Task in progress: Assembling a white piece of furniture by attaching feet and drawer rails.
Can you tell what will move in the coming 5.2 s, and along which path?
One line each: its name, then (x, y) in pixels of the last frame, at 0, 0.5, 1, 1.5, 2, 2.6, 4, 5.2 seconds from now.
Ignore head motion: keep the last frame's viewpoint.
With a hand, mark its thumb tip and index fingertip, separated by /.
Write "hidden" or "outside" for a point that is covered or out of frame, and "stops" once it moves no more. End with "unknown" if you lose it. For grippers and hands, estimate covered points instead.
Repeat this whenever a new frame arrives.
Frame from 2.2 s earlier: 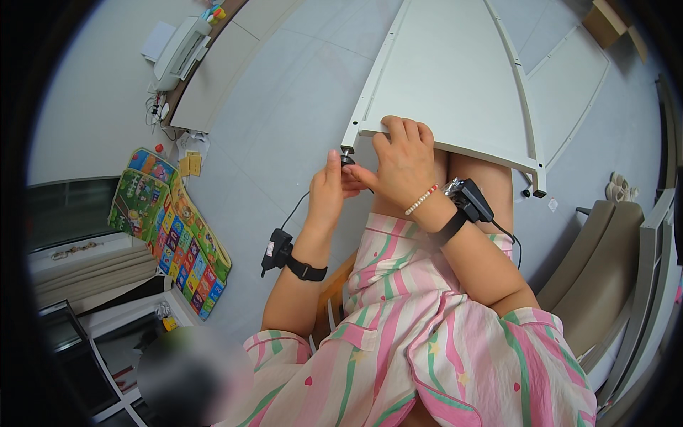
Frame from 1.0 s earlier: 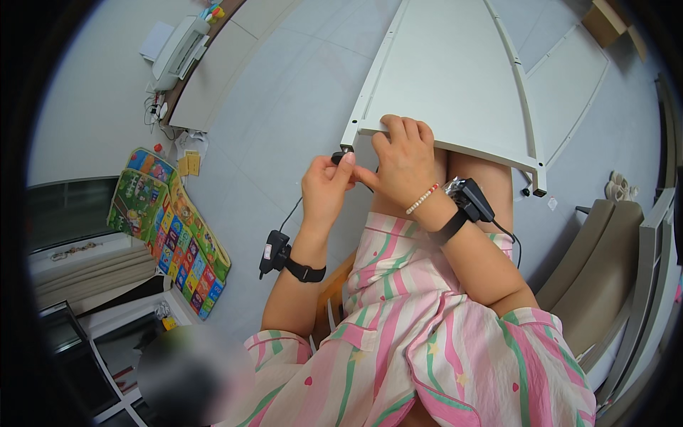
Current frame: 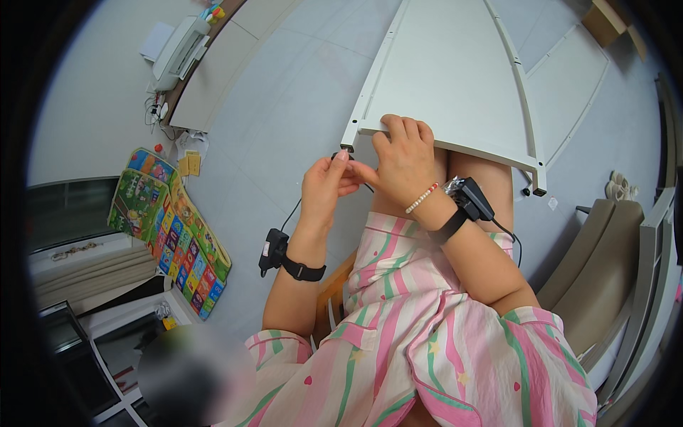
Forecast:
left hand: (341, 146)/(350, 163) (330, 148)/(354, 156) (349, 153)/(350, 148) (354, 159)/(336, 145) (354, 161)/(342, 160) (352, 163)/(333, 151) (346, 152)/(352, 162) (344, 149)/(352, 165)

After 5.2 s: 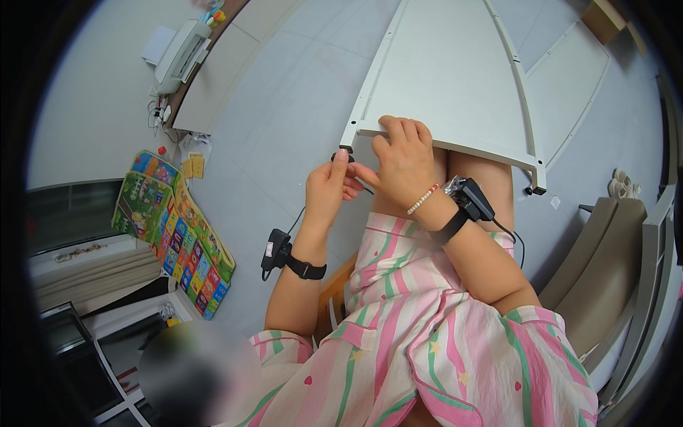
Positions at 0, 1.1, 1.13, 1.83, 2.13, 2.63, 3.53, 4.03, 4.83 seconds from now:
left hand: (344, 150)/(352, 166) (352, 157)/(344, 169) (354, 158)/(341, 169) (345, 156)/(332, 159) (357, 157)/(336, 158) (352, 157)/(330, 157) (345, 157)/(334, 159) (346, 173)/(331, 169) (351, 167)/(329, 163)

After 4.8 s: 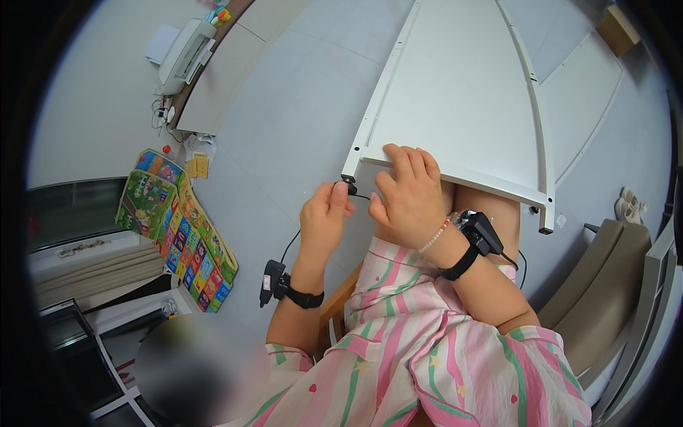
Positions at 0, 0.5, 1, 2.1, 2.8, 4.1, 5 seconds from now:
left hand: (356, 190)/(334, 183) (366, 199)/(342, 186) (358, 184)/(337, 180) (366, 195)/(342, 183) (358, 188)/(339, 185) (353, 180)/(344, 181) (358, 181)/(353, 189)

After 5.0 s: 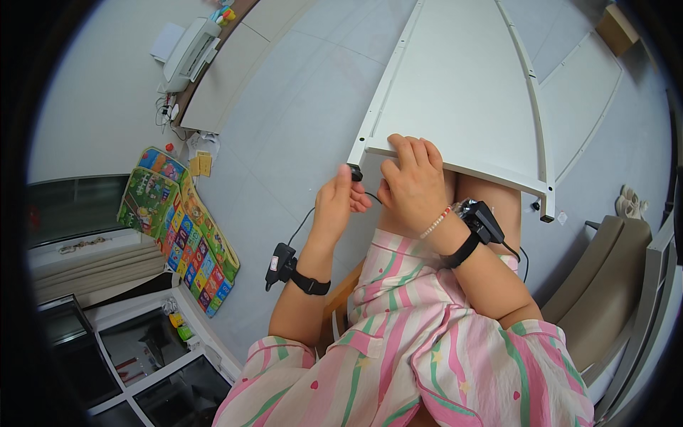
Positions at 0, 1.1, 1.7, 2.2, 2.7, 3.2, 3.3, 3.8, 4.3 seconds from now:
left hand: (362, 173)/(356, 182) (338, 157)/(367, 181) (352, 159)/(359, 186) (361, 165)/(350, 186) (362, 169)/(347, 183) (361, 173)/(344, 180) (363, 172)/(346, 181) (335, 156)/(365, 183) (341, 153)/(358, 180)

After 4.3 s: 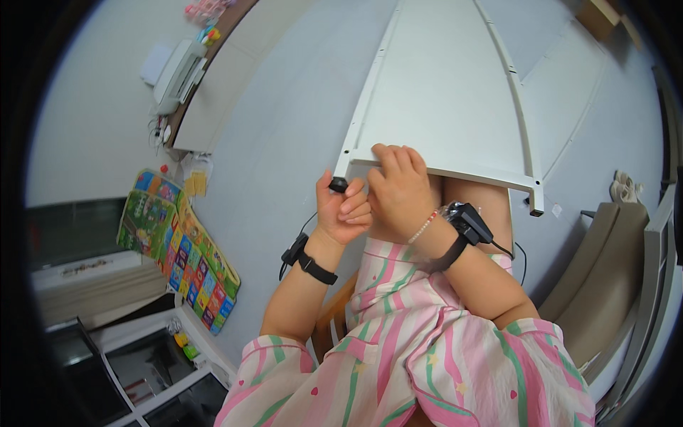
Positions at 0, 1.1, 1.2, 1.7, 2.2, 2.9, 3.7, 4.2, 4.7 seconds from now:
black screw-in leveling foot: hidden hidden hidden hidden hidden (442, 182) (456, 212) (451, 205) (463, 224)
left hand: (325, 166)/(345, 191) (342, 172)/(340, 194) (343, 173)/(340, 193) (346, 177)/(341, 197) (347, 182)/(340, 199) (334, 163)/(309, 145) (448, 246)/(453, 238) (443, 235)/(443, 229) (449, 236)/(450, 219)
right hand: (376, 185)/(378, 176) (370, 186)/(374, 177) (369, 186)/(374, 178) (370, 186)/(374, 178) (372, 188)/(374, 179) (427, 174)/(429, 172) (469, 224)/(469, 207) (458, 217)/(463, 214) (463, 237)/(473, 236)

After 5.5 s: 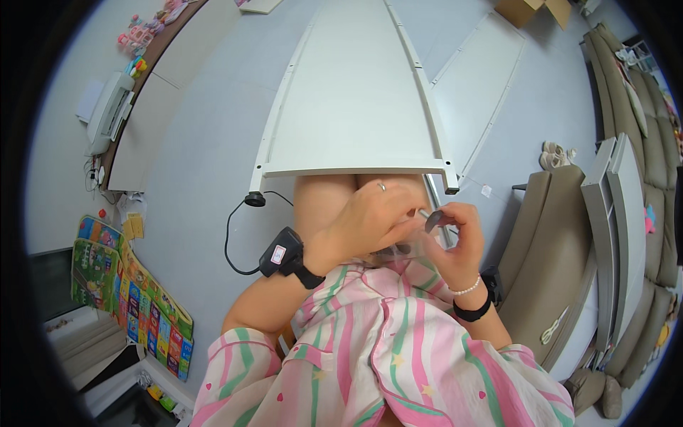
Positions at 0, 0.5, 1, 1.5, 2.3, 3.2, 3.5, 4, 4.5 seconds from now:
black screw-in leveling foot: (433, 221) (456, 207) (454, 199) stops
left hand: (421, 219)/(421, 205) (439, 183)/(445, 188) (442, 180)/(457, 190) (436, 190)/(452, 198) (443, 185)/(457, 200) (446, 187)/(464, 200) (448, 188)/(460, 196) (446, 186)/(460, 200) (449, 186)/(459, 204)
right hand: (421, 232)/(440, 205) (449, 212)/(468, 197) (446, 203)/(465, 198) (447, 193)/(459, 193) (445, 202)/(463, 206) (462, 191)/(458, 197) (450, 202)/(466, 193) (459, 200)/(469, 194) (486, 193)/(478, 196)

